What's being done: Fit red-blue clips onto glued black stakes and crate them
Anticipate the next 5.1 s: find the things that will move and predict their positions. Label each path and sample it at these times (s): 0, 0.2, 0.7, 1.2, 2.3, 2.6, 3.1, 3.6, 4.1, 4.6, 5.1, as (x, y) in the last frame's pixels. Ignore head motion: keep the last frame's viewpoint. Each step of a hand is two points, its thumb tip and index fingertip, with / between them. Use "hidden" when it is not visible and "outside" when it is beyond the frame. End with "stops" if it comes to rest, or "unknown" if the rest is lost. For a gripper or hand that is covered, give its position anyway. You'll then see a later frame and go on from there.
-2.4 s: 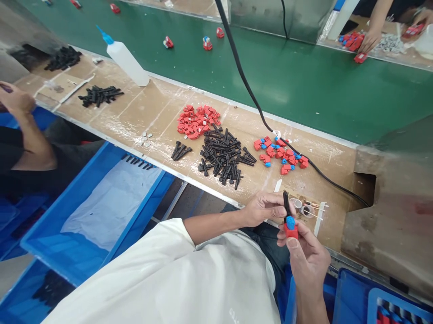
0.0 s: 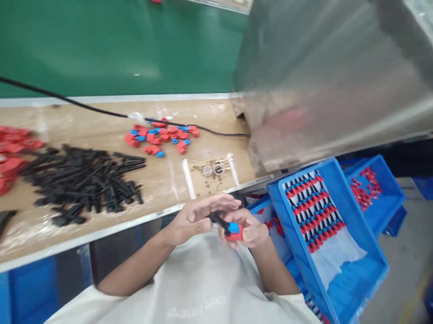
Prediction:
red and blue plastic clip: (234, 232) (311, 239) (312, 263) (299, 256) hidden hidden hidden hidden hidden hidden hidden
black plastic stake: (221, 221) (307, 228) (308, 253) (297, 247) hidden hidden hidden hidden hidden hidden hidden
black plastic stake: hidden hidden hidden hidden hidden hidden hidden hidden hidden (101, 149) (158, 183)
left hand: (210, 223)/(230, 201) (247, 233)/(259, 220) (279, 243)/(279, 242) (295, 243)/(289, 244) (286, 257)/(282, 254) (261, 254)/(261, 242) (131, 171)/(141, 162) (120, 165)/(130, 162) (124, 165)/(134, 149) (112, 163)/(118, 150) (151, 187)/(166, 178)
right hand: (244, 235)/(225, 229) (317, 246)/(298, 237) (311, 263)/(311, 263) (302, 261)/(302, 258) (305, 239)/(301, 240) (260, 220)/(258, 224) (213, 212)/(217, 211) (213, 205)/(217, 207) (200, 206)/(202, 206) (200, 206)/(205, 205) (226, 164)/(237, 157)

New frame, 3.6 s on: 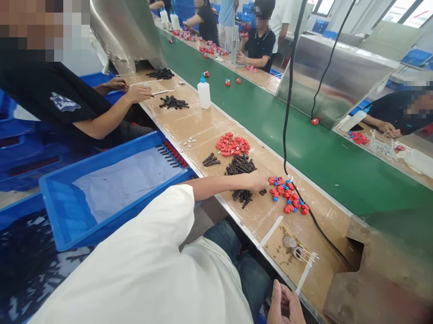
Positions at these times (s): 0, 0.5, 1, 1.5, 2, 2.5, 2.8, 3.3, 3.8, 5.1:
black plastic stake: hidden hidden (265, 183) (274, 226) (275, 232) (275, 233) (274, 232) (281, 239) (288, 241) (294, 253)
wooden cotton swab: hidden hidden hidden hidden (306, 256) (303, 254) (302, 254) (306, 263) (304, 265) (307, 277)
left hand: (255, 191)/(259, 193) (254, 191)/(264, 189) (262, 191)/(267, 189) (275, 226)/(276, 226) (277, 234)/(276, 237) (277, 234)/(275, 237) (276, 235)/(274, 238) (283, 239)/(282, 243) (293, 243)/(290, 244) (298, 254)/(293, 257)
right hand: (278, 283)/(276, 287) (270, 268)/(269, 270) (269, 267)/(267, 270) (315, 270)/(322, 275) (302, 253)/(301, 253) (304, 254)/(302, 253) (302, 253)/(300, 252) (312, 262)/(309, 270) (314, 267)/(310, 269) (314, 281)/(309, 278)

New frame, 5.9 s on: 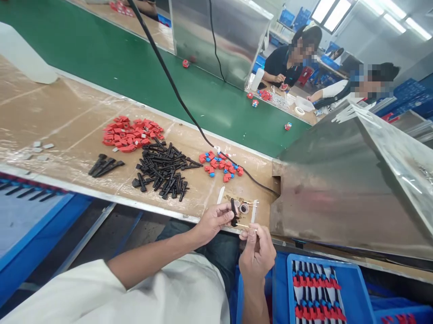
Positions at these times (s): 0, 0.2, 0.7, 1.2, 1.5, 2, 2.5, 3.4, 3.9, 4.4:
black plastic stake: (233, 212) (232, 211) (230, 209) (225, 206) (224, 206) (219, 208) (218, 206) (215, 205) (212, 209) (215, 216)
wooden cotton swab: (246, 227) (236, 229) (239, 226) (247, 229) (256, 232) (256, 232) (260, 215) (241, 205) (241, 205) hidden
left hand: (237, 214)/(237, 216) (236, 213)/(236, 214) (233, 209)/(233, 212) (228, 205)/(229, 209) (225, 207)/(227, 207) (218, 210)/(223, 211) (216, 209)/(220, 210) (213, 205)/(220, 208) (210, 209)/(217, 213) (206, 219)/(216, 220)
right hand: (252, 232)/(246, 228) (242, 233)/(237, 226) (246, 231)/(240, 229) (254, 232)/(250, 229) (263, 234)/(260, 232) (264, 234)/(262, 234) (265, 217)/(264, 216) (250, 215)/(256, 206) (231, 225)/(232, 214) (226, 211)/(223, 209)

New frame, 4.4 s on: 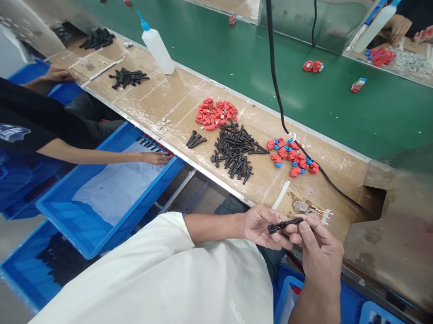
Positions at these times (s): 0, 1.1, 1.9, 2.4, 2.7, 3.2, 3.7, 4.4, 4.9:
black plastic stake: (285, 224) (298, 214) (188, 136) hidden hidden hidden hidden hidden hidden
black plastic stake: hidden hidden hidden hidden hidden (191, 131) (187, 131) (182, 127) (181, 129)
left hand: (277, 224)/(286, 230) (303, 222)/(307, 227) (194, 141)/(196, 142) (186, 138)/(184, 137) (193, 133)/(187, 125) (201, 138)/(199, 129) (180, 128)/(182, 122) (184, 130)/(184, 125) (192, 137)/(193, 137)
right hand: (300, 223)/(294, 217) (310, 228)/(303, 230) (258, 224)/(258, 224) (251, 224)/(253, 224) (254, 222)/(255, 223) (252, 221)/(253, 224) (251, 221)/(253, 223) (250, 219)/(252, 223) (245, 216)/(248, 220)

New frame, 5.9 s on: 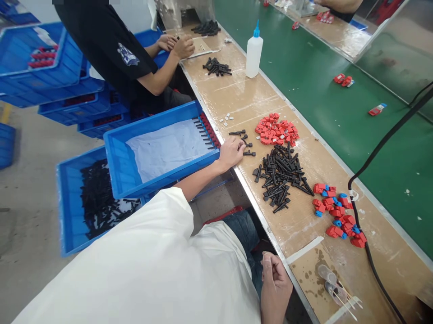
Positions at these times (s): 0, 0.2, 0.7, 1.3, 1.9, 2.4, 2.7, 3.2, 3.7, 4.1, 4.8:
black plastic stake: hidden hidden hidden hidden hidden hidden hidden (290, 222) (294, 229) (303, 239) (324, 311)
left hand: (243, 145)/(244, 146) (250, 154)/(246, 152) (255, 178)/(256, 174) (282, 267)/(292, 250) (280, 184)/(271, 167) (292, 170)/(289, 159) (294, 185)/(292, 177) (280, 213)/(278, 208) (284, 230)/(290, 226) (297, 248)/(298, 244) (337, 316)/(321, 313)
right hand: (266, 256)/(262, 257) (267, 256)/(263, 256) (267, 258)/(262, 260) (261, 277)/(255, 275) (260, 268)/(254, 265) (262, 268)/(255, 266) (266, 269)/(258, 265) (263, 268)/(256, 265) (265, 268)/(258, 264) (265, 273)/(257, 269) outside/(348, 320)

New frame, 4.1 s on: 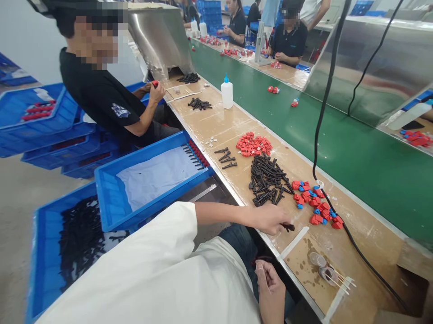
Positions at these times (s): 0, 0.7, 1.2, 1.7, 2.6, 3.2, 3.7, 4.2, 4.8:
wooden cotton swab: hidden (336, 291) (334, 283) (335, 285) (338, 288) (344, 299) (335, 294) (333, 293) (316, 279)
black plastic stake: (287, 226) (308, 275) (305, 271) (304, 269) (311, 281) (315, 284) (309, 286) (308, 283) (304, 270)
left hand: (283, 235)/(284, 232) (315, 272)/(308, 280) (311, 271)/(316, 280) (314, 268)/(313, 272) (321, 280)/(314, 285) (325, 284)/(314, 287) (321, 288)/(308, 287) (318, 281)/(306, 282) (316, 273)/(304, 274)
right hand: (259, 263)/(254, 267) (340, 299)/(343, 295) (334, 282)/(328, 274) (339, 289)/(329, 280) (356, 299)/(348, 299) (354, 305)/(350, 303) (341, 300)/(336, 293) (339, 302)/(335, 293) (314, 281)/(312, 276)

